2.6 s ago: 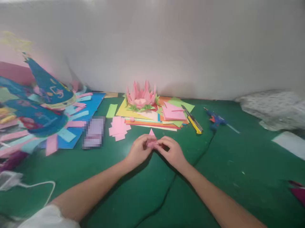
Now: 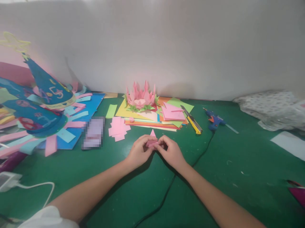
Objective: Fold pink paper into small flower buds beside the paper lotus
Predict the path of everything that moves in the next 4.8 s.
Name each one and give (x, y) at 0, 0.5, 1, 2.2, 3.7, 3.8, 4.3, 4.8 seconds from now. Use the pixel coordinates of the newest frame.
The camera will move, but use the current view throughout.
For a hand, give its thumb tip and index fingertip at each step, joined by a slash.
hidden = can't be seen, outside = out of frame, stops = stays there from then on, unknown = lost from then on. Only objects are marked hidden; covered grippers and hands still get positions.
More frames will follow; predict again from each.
left hand: (154, 145)/(157, 141) (152, 145)/(157, 141) (153, 147)/(157, 142) (155, 149)/(157, 142) (154, 142)/(149, 138) (154, 142)/(147, 139) (155, 143)/(146, 138) (155, 142)/(150, 138)
right hand: (156, 144)/(159, 147) (157, 144)/(159, 146) (157, 144)/(159, 147) (156, 143)/(159, 147) (155, 146)/(160, 151) (155, 145)/(162, 151) (156, 144)/(161, 153) (157, 143)/(158, 151)

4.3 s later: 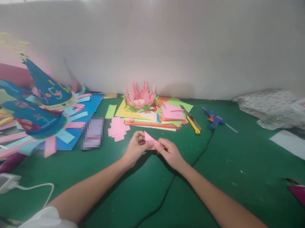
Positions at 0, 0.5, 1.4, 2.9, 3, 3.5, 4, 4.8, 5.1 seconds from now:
folded pink paper: (151, 142) (151, 141) (154, 140) (154, 145) (154, 146) (153, 147) (152, 149) stops
left hand: (154, 143)/(145, 138) (155, 142)/(150, 138) (151, 140)/(149, 134) (154, 141)/(149, 139) (154, 142)/(149, 140) (154, 141)/(154, 140) stops
right hand: (156, 144)/(160, 153) (156, 143)/(158, 151) (163, 142)/(155, 136) (161, 143)/(158, 142) (161, 142)/(158, 142) (161, 143)/(157, 143) (159, 144)/(155, 144) stops

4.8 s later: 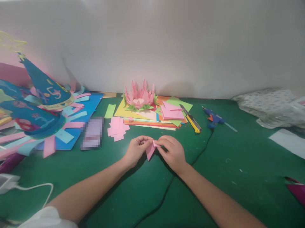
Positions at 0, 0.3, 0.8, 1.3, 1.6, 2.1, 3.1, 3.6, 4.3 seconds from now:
right hand: (159, 144)/(154, 145) (158, 145)/(154, 145) (157, 145)/(153, 143) (158, 144)/(153, 143) (157, 144)/(153, 143) (157, 145)/(151, 141) (157, 144)/(151, 141) (157, 145)/(150, 140) (158, 145)/(148, 140)

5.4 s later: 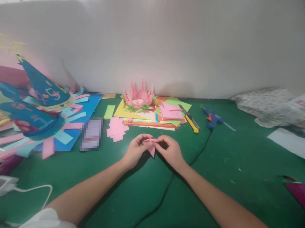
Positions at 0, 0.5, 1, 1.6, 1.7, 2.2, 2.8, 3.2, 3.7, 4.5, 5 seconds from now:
folded pink paper: (152, 147) (151, 148) (152, 151) (152, 147) (152, 147) (151, 144) (149, 137) (150, 137) (151, 139) (151, 141) (151, 142)
left hand: (153, 142)/(152, 138) (152, 140)/(152, 139) (154, 142)/(153, 142) (151, 140)/(151, 140) (152, 140)/(152, 140) (152, 140)/(149, 141) (147, 134)/(147, 136) stops
right hand: (154, 143)/(155, 144) (154, 142)/(154, 144) (157, 142)/(157, 147) (154, 143)/(155, 147) (155, 142)/(156, 146) (154, 143)/(155, 142) (157, 142)/(155, 138) (158, 141)/(154, 136) (159, 139)/(156, 138) (154, 145)/(155, 144) (155, 145)/(156, 145)

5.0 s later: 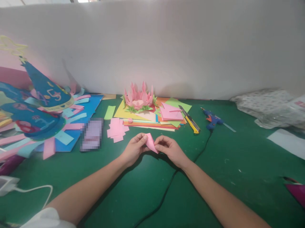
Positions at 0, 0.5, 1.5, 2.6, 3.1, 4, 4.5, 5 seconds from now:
left hand: (147, 136)/(148, 140) (149, 137)/(149, 139) (148, 137)/(144, 134) (151, 142)/(151, 138) (152, 143)/(153, 138) stops

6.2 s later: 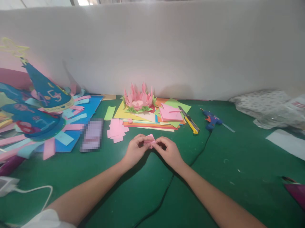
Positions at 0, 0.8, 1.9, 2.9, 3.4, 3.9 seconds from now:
left hand: (153, 144)/(154, 140) (153, 144)/(154, 141) (154, 147)/(153, 139) (153, 145)/(152, 134) (152, 147)/(152, 138) (150, 147)/(152, 137)
right hand: (154, 143)/(155, 147) (154, 143)/(156, 143) (154, 143)/(157, 149) (153, 146)/(155, 151) (157, 144)/(153, 140) (155, 144)/(153, 144)

